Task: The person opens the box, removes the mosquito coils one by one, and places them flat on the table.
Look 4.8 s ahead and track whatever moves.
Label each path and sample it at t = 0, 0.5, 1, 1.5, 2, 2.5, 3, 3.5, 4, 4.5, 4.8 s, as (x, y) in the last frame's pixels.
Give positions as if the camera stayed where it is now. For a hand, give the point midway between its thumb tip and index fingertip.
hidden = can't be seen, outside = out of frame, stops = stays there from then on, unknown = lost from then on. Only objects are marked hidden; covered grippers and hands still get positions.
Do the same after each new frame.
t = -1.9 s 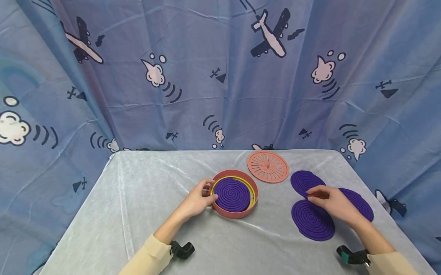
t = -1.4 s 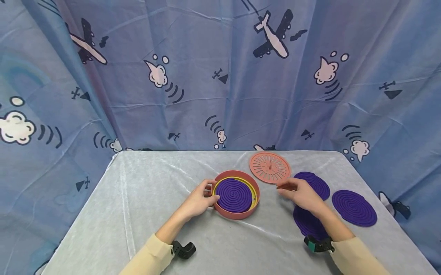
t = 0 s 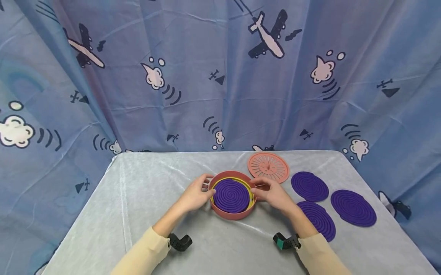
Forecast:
purple spiral mosquito coil: (232, 196) (232, 196) (232, 196) (234, 197) (235, 197) (236, 196) (233, 193) (218, 184) (194, 180) (169, 180) (156, 182)
left hand: (222, 183) (233, 177) (242, 178) (243, 182) (243, 182) (243, 185) (241, 181) (226, 173) (203, 169) (175, 169) (163, 171)

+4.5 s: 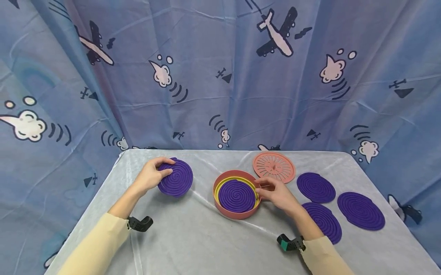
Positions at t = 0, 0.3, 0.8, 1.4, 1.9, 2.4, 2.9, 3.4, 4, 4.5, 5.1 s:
purple spiral mosquito coil: (175, 177) (162, 179) (152, 184) (148, 183) stops
left hand: (181, 167) (168, 168) (155, 175) (146, 173) (165, 168) (195, 169) (220, 173) (241, 175) (246, 181) stops

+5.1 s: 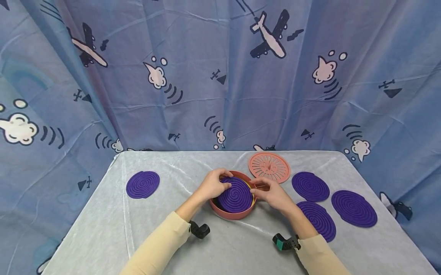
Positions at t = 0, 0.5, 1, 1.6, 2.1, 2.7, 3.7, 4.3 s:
purple spiral mosquito coil: (235, 196) (234, 195) (234, 193) (216, 175) (190, 171) (182, 179) stops
left hand: (239, 180) (241, 183) (241, 183) (222, 165) (196, 162) (186, 169) (189, 163) (210, 163)

